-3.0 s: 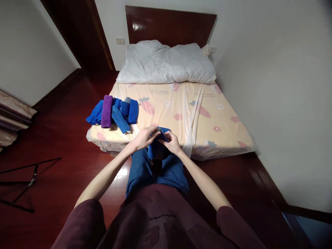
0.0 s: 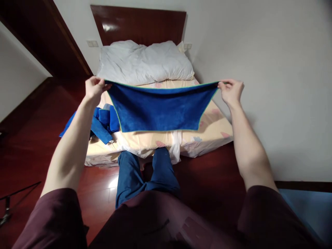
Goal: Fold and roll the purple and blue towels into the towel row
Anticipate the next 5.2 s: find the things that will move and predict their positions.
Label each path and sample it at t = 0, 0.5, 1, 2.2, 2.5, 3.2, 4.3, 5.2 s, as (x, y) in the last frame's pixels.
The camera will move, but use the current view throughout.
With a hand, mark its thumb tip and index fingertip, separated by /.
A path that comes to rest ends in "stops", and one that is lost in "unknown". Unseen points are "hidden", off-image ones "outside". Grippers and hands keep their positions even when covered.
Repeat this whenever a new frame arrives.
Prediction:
blue towel with green trim: (161, 109) (160, 106) (157, 126) (158, 127) (158, 128) (157, 126) (158, 130) (157, 130)
left hand: (106, 78)/(104, 80) (111, 105)/(111, 106) (124, 143)/(124, 144) (134, 121)/(133, 119) (130, 113)/(130, 111) (149, 121)/(149, 117) (145, 110)/(145, 110) (140, 113)/(136, 110)
right hand: (219, 84)/(218, 82) (209, 110)/(208, 108) (193, 142)/(191, 142) (165, 130)/(166, 125) (165, 129)/(166, 124) (165, 129)/(165, 124) (159, 114)/(158, 110) (179, 113)/(181, 111)

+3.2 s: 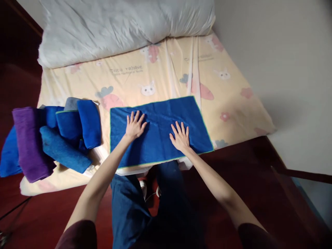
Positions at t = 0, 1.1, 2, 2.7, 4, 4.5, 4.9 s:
left hand: (146, 122)/(144, 114) (137, 101)/(137, 102) (129, 109)/(123, 103) (156, 122)/(155, 114) (140, 145)/(137, 134) (126, 154)/(118, 143) (121, 182)/(117, 168)
right hand: (171, 133)/(171, 124) (160, 107)/(158, 100) (189, 102)/(193, 97) (156, 121)/(155, 112) (180, 136)/(182, 125) (201, 137)/(205, 127) (208, 142)/(215, 133)

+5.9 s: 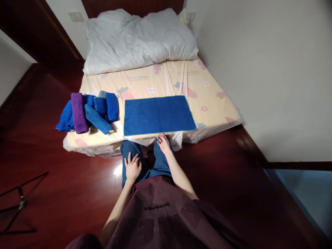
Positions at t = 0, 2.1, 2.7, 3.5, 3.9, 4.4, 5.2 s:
blue towel with green trim: (158, 115) hidden (159, 117) (158, 118) (160, 113) (163, 102) (147, 81)

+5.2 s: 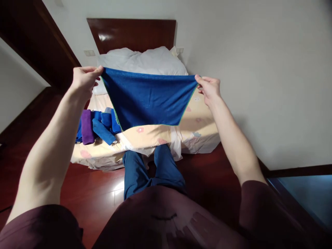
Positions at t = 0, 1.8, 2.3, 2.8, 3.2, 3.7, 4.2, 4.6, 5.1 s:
blue towel with green trim: (149, 98) (150, 94) (151, 123) (151, 124) (151, 125) (150, 127) (150, 129) stops
left hand: (106, 68)/(104, 73) (121, 79)/(118, 79) (132, 136)/(131, 136) (129, 136)/(127, 136) (129, 139)/(128, 139) (131, 140)/(129, 141) (133, 119)/(131, 123) (134, 117)/(134, 117) (135, 118)/(134, 117)
right hand: (194, 74)/(199, 83) (181, 82)/(184, 81) (170, 128)/(173, 132) (172, 132)/(175, 131) (173, 134)/(176, 135) (171, 135)/(174, 133) (165, 119)/(169, 117) (165, 116)/(165, 115) (164, 116)/(165, 116)

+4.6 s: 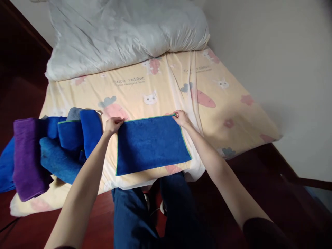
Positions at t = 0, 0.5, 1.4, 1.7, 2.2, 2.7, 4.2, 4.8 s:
left hand: (123, 123)/(123, 122) (123, 124)/(122, 123) (135, 126)/(132, 118) (143, 120)/(145, 116) (143, 123)/(145, 119) (119, 129)/(117, 122) (118, 152)/(116, 156) (120, 121)/(118, 122)
right hand: (173, 117)/(172, 115) (171, 117)/(173, 117) (162, 122)/(162, 115) (153, 121)/(150, 116) (156, 122)/(151, 120) (175, 123)/(175, 116) (185, 144)/(184, 142) (176, 115)/(175, 117)

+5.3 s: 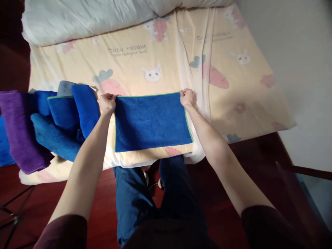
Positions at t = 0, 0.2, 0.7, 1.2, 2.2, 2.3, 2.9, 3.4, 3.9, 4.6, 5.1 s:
left hand: (115, 95)/(114, 97) (126, 100)/(123, 94) (144, 118)/(139, 107) (131, 150)/(127, 136) (118, 150)/(122, 144) (117, 150)/(121, 143) (119, 151)/(121, 146) (115, 146)/(115, 145) (114, 146)/(114, 145) (116, 148)/(111, 143) (126, 152)/(125, 139)
right hand: (182, 90)/(181, 94) (172, 95)/(173, 90) (161, 115)/(162, 103) (179, 142)/(178, 128) (192, 143)/(184, 136) (193, 143)/(184, 136) (192, 140)/(186, 133) (191, 134)/(191, 136) (190, 134)/(189, 133) (193, 133)/(197, 126) (183, 143)/(177, 133)

